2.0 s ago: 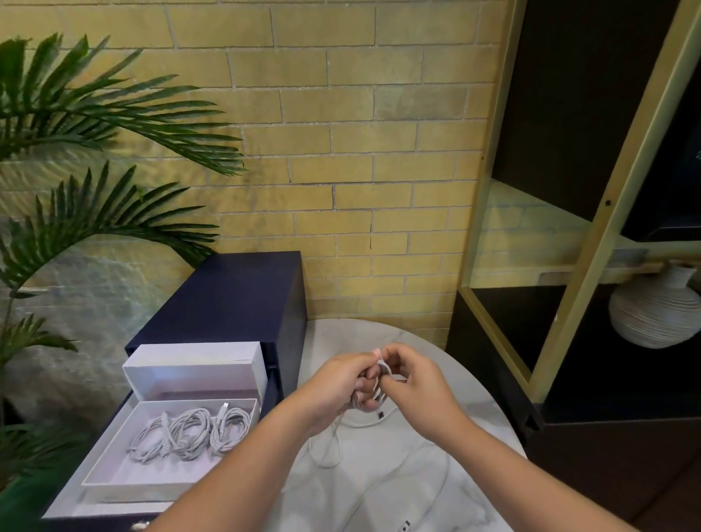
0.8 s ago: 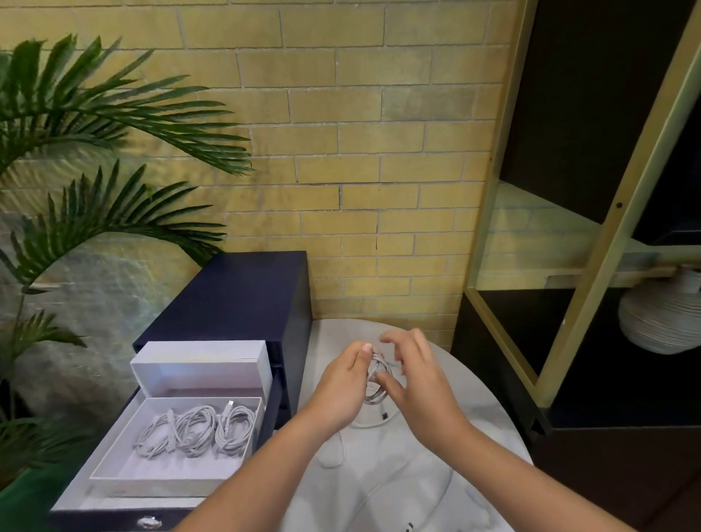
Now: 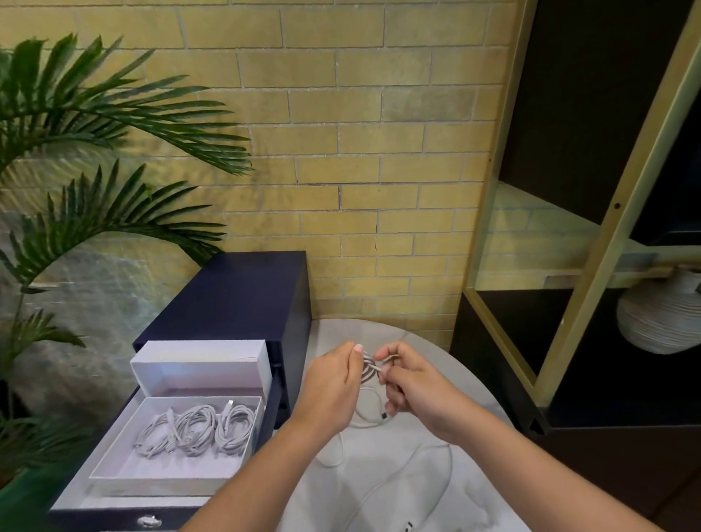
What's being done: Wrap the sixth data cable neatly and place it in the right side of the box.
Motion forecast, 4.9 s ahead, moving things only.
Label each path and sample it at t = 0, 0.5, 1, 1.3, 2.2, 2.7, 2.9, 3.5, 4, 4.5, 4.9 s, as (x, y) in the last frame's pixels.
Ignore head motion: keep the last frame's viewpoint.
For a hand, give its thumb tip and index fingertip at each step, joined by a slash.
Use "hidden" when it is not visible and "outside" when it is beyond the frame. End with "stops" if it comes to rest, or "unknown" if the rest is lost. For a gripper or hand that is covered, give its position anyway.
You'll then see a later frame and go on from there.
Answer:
white data cable: (370, 366) (372, 367) (366, 371) (369, 370) (373, 374) (376, 367) (374, 367) (370, 368) (373, 365) (378, 367) (383, 377)
left hand: (358, 343)/(352, 374) (365, 346)/(369, 355) (362, 347)/(364, 353) (359, 342)/(368, 355) (381, 344)/(359, 372) (369, 330)/(371, 366) (365, 336)/(370, 360) (361, 337)/(358, 341) (373, 344)/(374, 348) (376, 352)/(371, 355) (380, 355)/(372, 359)
right hand: (384, 373)/(372, 361) (375, 371)/(372, 382) (378, 378)/(367, 389) (372, 379)/(367, 392) (396, 347)/(392, 351) (372, 371)/(366, 368) (376, 366)/(368, 358) (376, 360)/(385, 345) (386, 365)/(386, 370) (386, 366)/(383, 373) (395, 363)/(390, 354)

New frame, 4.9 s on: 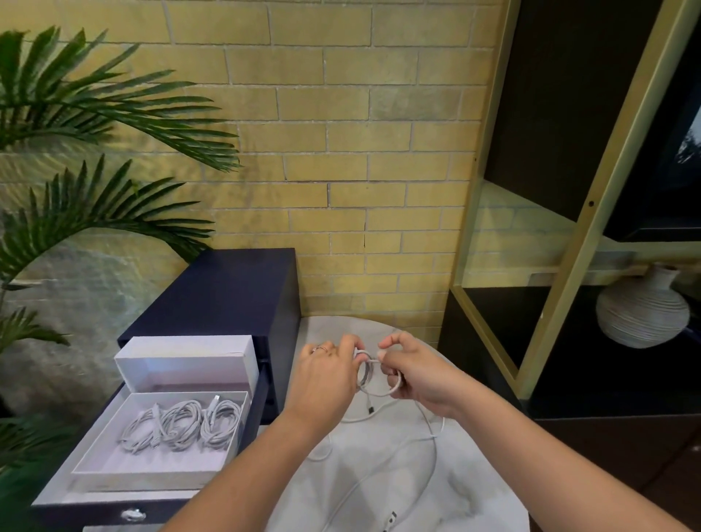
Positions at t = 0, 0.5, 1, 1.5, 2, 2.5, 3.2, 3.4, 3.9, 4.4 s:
white data cable: (367, 370) (352, 368) (357, 357) (360, 352) (359, 357) (364, 356) (355, 350) (357, 349) (363, 355) (362, 376)
left hand: (363, 348)/(357, 352) (343, 342)/(342, 349) (335, 332)/(351, 341) (352, 347)/(353, 360) (352, 364)/(350, 362) (362, 361)/(352, 349) (340, 329)/(343, 351) (339, 331)/(349, 353) (351, 345)/(363, 356) (357, 366)/(363, 339)
right hand: (378, 356)/(374, 348) (381, 362)/(379, 365) (363, 355)/(357, 359) (367, 356)/(367, 343) (362, 364)/(367, 340) (381, 351)/(370, 339) (367, 356)/(372, 365) (373, 349)/(371, 357) (377, 347)/(370, 334) (364, 362)/(350, 360)

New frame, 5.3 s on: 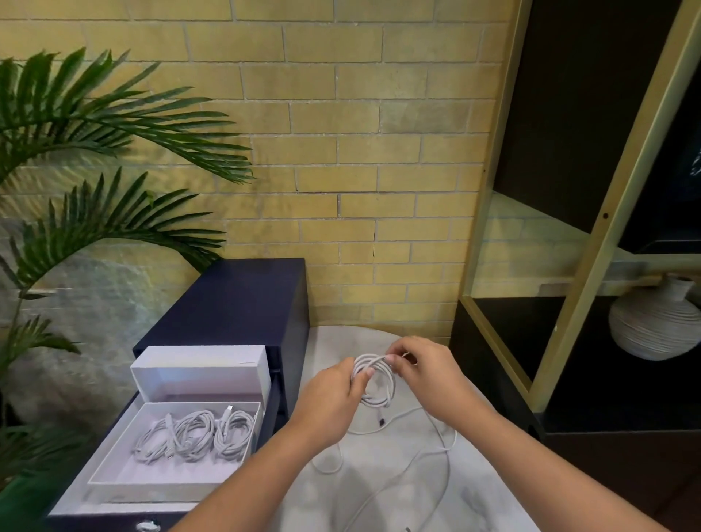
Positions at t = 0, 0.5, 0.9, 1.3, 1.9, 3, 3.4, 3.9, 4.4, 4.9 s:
white data cable: (376, 380) (370, 370) (368, 365) (371, 360) (364, 372) (201, 413) (134, 415) (144, 432) (147, 436) (153, 437)
left hand: (370, 364)/(359, 386) (366, 358)/(360, 375) (363, 360)/(366, 362) (372, 365)/(375, 359) (364, 376)/(359, 347) (203, 401)/(199, 402) (119, 406)/(115, 414) (124, 435)/(118, 434) (134, 447)/(132, 427) (152, 439)/(154, 428)
right hand: (386, 353)/(384, 356) (374, 367)/(377, 359) (376, 365)/(376, 357) (381, 363)/(378, 356) (368, 375)/(373, 356) (206, 400)/(208, 394) (142, 404)/(151, 382) (163, 414)/(157, 402) (161, 410)/(163, 411) (158, 443)/(173, 422)

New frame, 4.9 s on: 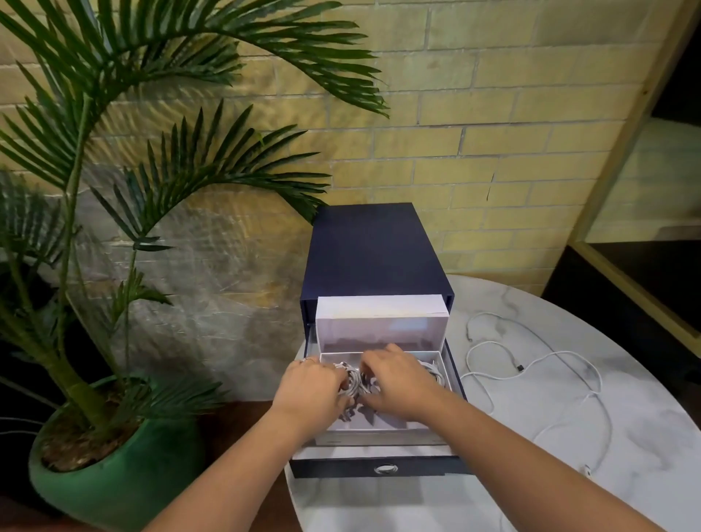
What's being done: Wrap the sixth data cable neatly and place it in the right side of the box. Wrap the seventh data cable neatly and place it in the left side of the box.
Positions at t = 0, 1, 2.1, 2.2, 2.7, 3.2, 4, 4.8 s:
white data cable: (526, 369) (526, 369) (546, 364) (548, 364) (596, 376) (567, 321) (516, 341) (540, 304)
left hand: (353, 388)/(344, 377) (406, 375)/(402, 377) (581, 495)/(583, 493) (583, 484)/(582, 491) (612, 397)/(606, 408) (615, 332)/(641, 358) (589, 275)/(622, 284) (539, 301)/(550, 326)
right hand: (358, 392)/(364, 372) (442, 375)/(438, 372) (599, 483)/(581, 479) (602, 472)/(585, 468) (616, 425)/(619, 428) (606, 328)/(601, 287) (534, 335)/(533, 347) (620, 282)/(623, 288)

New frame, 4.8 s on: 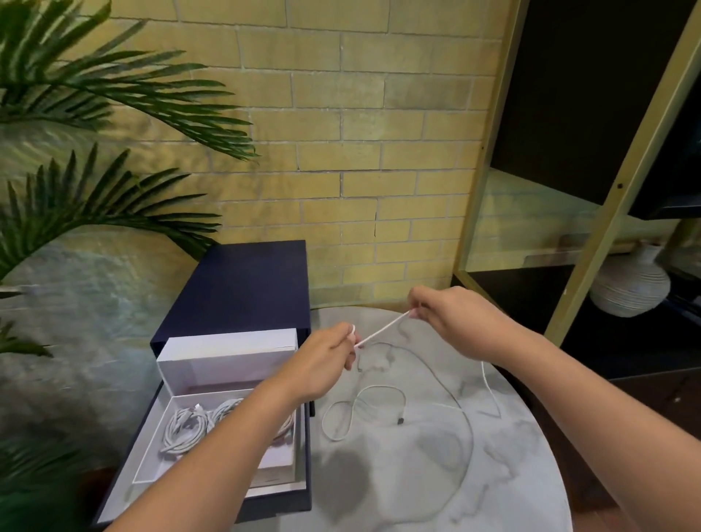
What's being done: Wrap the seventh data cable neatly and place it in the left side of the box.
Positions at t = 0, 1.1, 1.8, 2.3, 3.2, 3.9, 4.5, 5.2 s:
white data cable: (380, 331) (361, 337) (378, 313) (370, 322) (387, 312) (373, 325) (381, 312) (378, 313)
left hand: (353, 329)/(360, 352) (359, 302)/(367, 293) (377, 318)/(396, 324) (370, 304)/(378, 283) (384, 312)/(396, 328) (368, 273)/(385, 286) (391, 317)/(379, 327) (380, 296)/(390, 287)
right hand: (408, 308)/(414, 313) (366, 356)/(367, 374) (396, 286)/(396, 301) (375, 353)/(368, 371) (411, 291)/(405, 303) (384, 356)/(379, 369) (411, 294)/(414, 309) (382, 350)/(390, 372)

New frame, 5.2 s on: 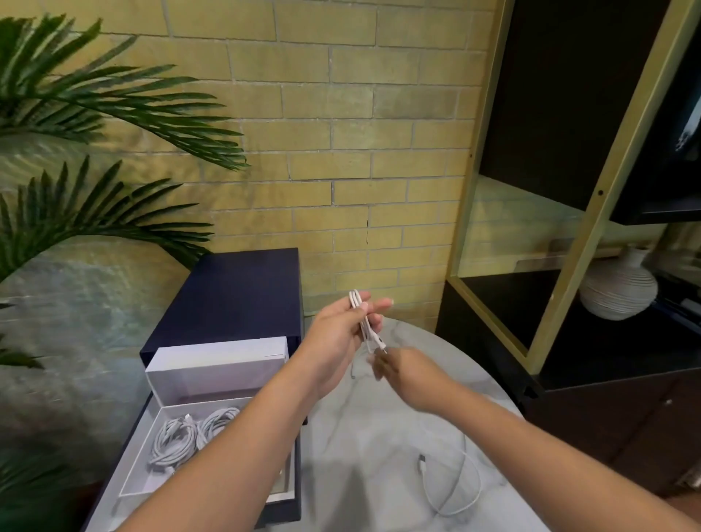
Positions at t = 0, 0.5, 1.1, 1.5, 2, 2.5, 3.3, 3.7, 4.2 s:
white data cable: (364, 320) (362, 319) (376, 315) (365, 323) (350, 341) (375, 334) (357, 333) (377, 346) (379, 342)
left hand: (366, 303)/(376, 294) (364, 319)/(373, 326) (377, 317)/(394, 324) (367, 308)/(380, 300) (350, 338)/(355, 350) (373, 332)/(377, 357) (366, 310)/(381, 327) (387, 349)/(380, 366) (383, 336)/(380, 359)
right hand: (370, 357)/(378, 379) (381, 334)/(389, 356) (396, 287)/(394, 299) (380, 359)/(375, 374) (379, 347)/(376, 358) (411, 307)/(411, 322) (376, 357)/(374, 372) (404, 327)/(401, 333) (392, 313)/(385, 306)

